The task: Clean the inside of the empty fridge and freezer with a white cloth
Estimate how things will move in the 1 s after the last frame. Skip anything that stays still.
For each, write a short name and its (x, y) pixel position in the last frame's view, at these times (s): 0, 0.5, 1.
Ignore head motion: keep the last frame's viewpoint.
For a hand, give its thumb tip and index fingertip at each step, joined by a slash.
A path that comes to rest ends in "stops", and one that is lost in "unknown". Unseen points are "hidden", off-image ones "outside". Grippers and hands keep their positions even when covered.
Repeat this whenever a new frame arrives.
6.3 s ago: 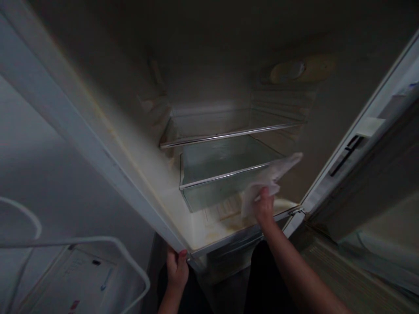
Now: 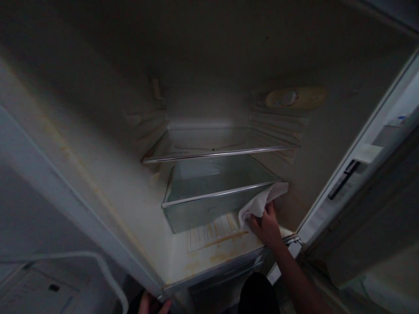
white cloth: (261, 202) (261, 205) (252, 213)
right hand: (252, 216)/(254, 204) (259, 216)/(259, 207) (253, 215)/(253, 216)

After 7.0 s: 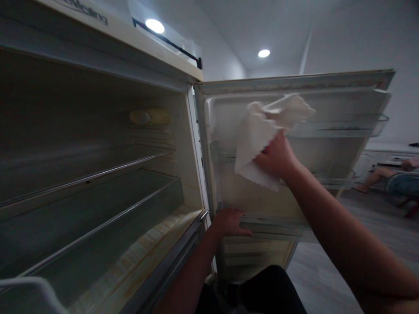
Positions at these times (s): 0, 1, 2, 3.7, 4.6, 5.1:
white cloth: (262, 140) hidden hidden hidden (266, 174) (239, 138)
fridge door with shelves: (291, 161) (283, 172) (283, 170) (276, 160) (280, 159) (283, 159)

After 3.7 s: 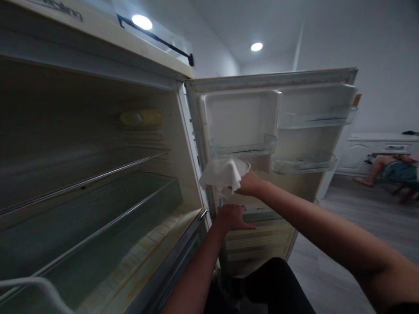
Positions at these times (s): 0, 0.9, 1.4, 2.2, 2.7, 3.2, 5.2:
white cloth: hidden (262, 169) (232, 135) (247, 122) (217, 139) (231, 142) (334, 118)
left hand: (257, 231)/(246, 212) (257, 234)/(245, 214) (256, 235)/(245, 214) (256, 235)/(245, 214) (256, 235)/(244, 215) (254, 233)/(244, 214) (248, 239)/(242, 217)

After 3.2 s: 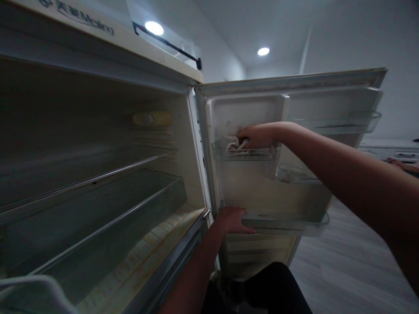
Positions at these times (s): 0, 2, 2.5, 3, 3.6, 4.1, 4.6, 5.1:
white cloth: (236, 144) (340, 124) (317, 128) (336, 110) (292, 122) (344, 121) (285, 152) (301, 153)
fridge door with shelves: (282, 157) (276, 163) (274, 164) stops
left hand: (256, 235)/(247, 215) (249, 240)/(244, 218) (248, 237)/(243, 217) (247, 237)/(243, 216) (250, 236)/(245, 217) (252, 238)/(246, 217) (249, 239)/(243, 216) (248, 238)/(243, 216)
right hand: (241, 152)/(239, 151) (326, 118)/(335, 124) (302, 114)/(316, 132) (356, 83)/(343, 101) (298, 137)/(292, 124) (351, 128)/(346, 121) (299, 172)/(282, 167) (303, 154)/(307, 160)

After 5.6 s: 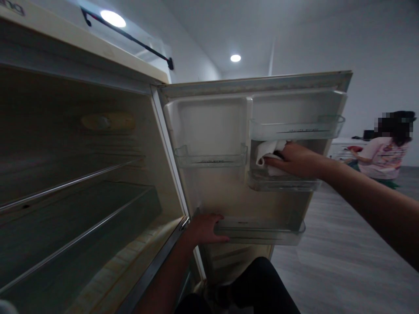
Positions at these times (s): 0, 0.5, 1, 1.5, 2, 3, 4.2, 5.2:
white cloth: (268, 155) (276, 167) (262, 158) (274, 162) (255, 185) (251, 209) (267, 202) (269, 206)
left hand: (229, 241)/(224, 219) (230, 242)/(225, 220) (231, 242)/(225, 221) (230, 241)/(225, 220) (228, 241)/(223, 219) (229, 240)/(224, 218) (230, 240)/(223, 219) (233, 231)/(225, 217)
right hand: (263, 159)/(266, 161) (280, 157)/(285, 154) (257, 172)/(253, 166) (279, 162)/(276, 161) (259, 192)/(251, 176) (259, 212)/(251, 206) (275, 190)/(269, 200) (276, 188)/(256, 194)

